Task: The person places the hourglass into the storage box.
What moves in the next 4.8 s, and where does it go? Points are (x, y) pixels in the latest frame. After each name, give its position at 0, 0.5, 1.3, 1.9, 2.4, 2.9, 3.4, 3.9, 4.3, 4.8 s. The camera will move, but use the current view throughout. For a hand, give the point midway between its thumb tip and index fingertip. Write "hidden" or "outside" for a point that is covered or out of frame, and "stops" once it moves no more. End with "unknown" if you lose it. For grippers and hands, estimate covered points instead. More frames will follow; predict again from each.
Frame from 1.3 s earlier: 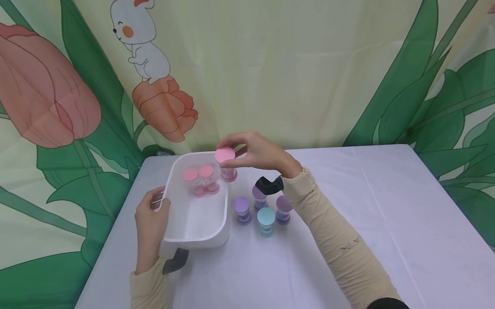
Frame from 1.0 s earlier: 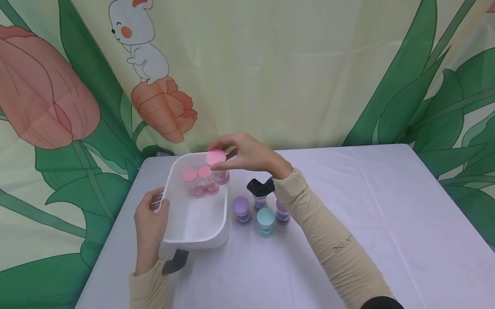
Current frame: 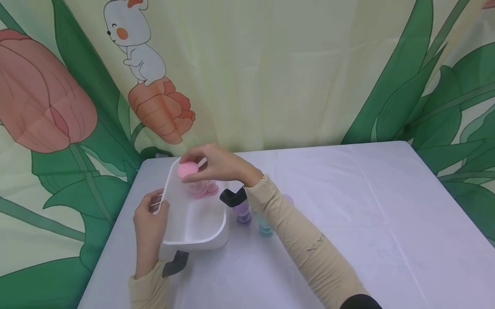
pink hourglass: (193, 179) (187, 185) (186, 192) (187, 198) (188, 203) stops
right hand: (184, 175) (179, 180) (176, 190) (178, 196) (179, 200) (181, 201) (184, 201) (185, 197) (180, 193) (180, 189)

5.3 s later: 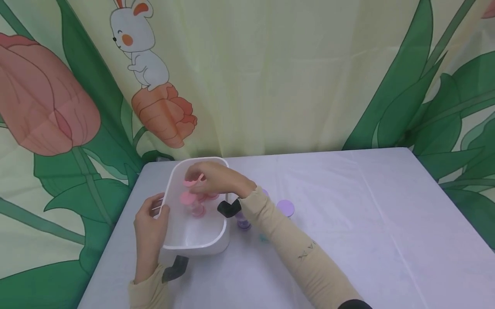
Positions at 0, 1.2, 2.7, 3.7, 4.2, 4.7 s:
right hand: (191, 187) (218, 186) (258, 192) (276, 200) (282, 204) (281, 211)

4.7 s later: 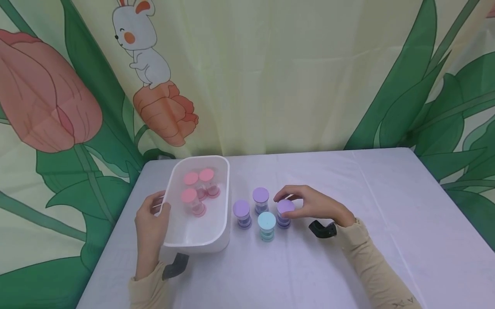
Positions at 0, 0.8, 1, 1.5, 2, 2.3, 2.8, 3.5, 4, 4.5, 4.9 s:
purple hourglass: (285, 214) (285, 214) (285, 213) (284, 210) (284, 205) (283, 204) (279, 198) (276, 193) (275, 190) (270, 186) (257, 183)
right hand: (282, 210) (282, 213) (282, 212) (281, 209) (282, 205) (282, 203) (276, 199) (271, 193) (271, 188) (265, 185) (252, 181)

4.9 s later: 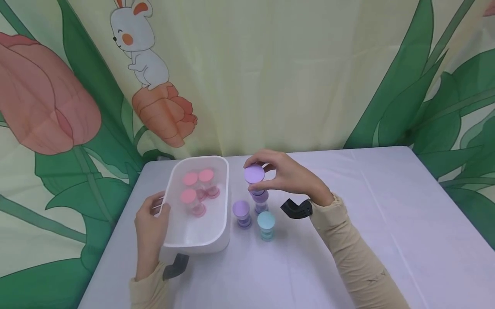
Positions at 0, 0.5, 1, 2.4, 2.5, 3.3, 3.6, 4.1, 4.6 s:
purple hourglass: (256, 183) (239, 182) (232, 183) (208, 192) (207, 192) (207, 197) (208, 198) stops
right hand: (251, 181) (233, 181) (222, 180) (198, 187) (198, 187) (197, 196) (199, 196) (199, 202) (203, 202)

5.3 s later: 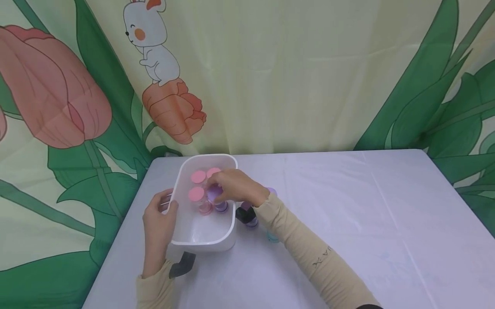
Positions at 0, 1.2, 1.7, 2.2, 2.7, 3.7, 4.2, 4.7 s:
right hand: (213, 198) (228, 190) (244, 188) (255, 192) (261, 195) (267, 199) (266, 194) (265, 188)

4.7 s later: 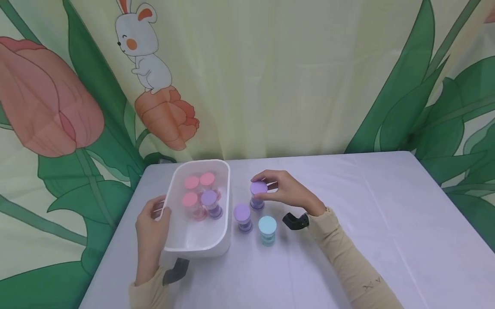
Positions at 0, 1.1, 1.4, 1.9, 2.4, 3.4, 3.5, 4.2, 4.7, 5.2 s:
purple hourglass: (258, 196) (249, 189) (249, 188) (240, 181) (226, 183) (195, 197) (193, 198) (183, 211) (183, 214) (186, 215)
right hand: (256, 192) (246, 186) (245, 185) (236, 177) (222, 180) (188, 195) (185, 197) (172, 209) (171, 213) (175, 214)

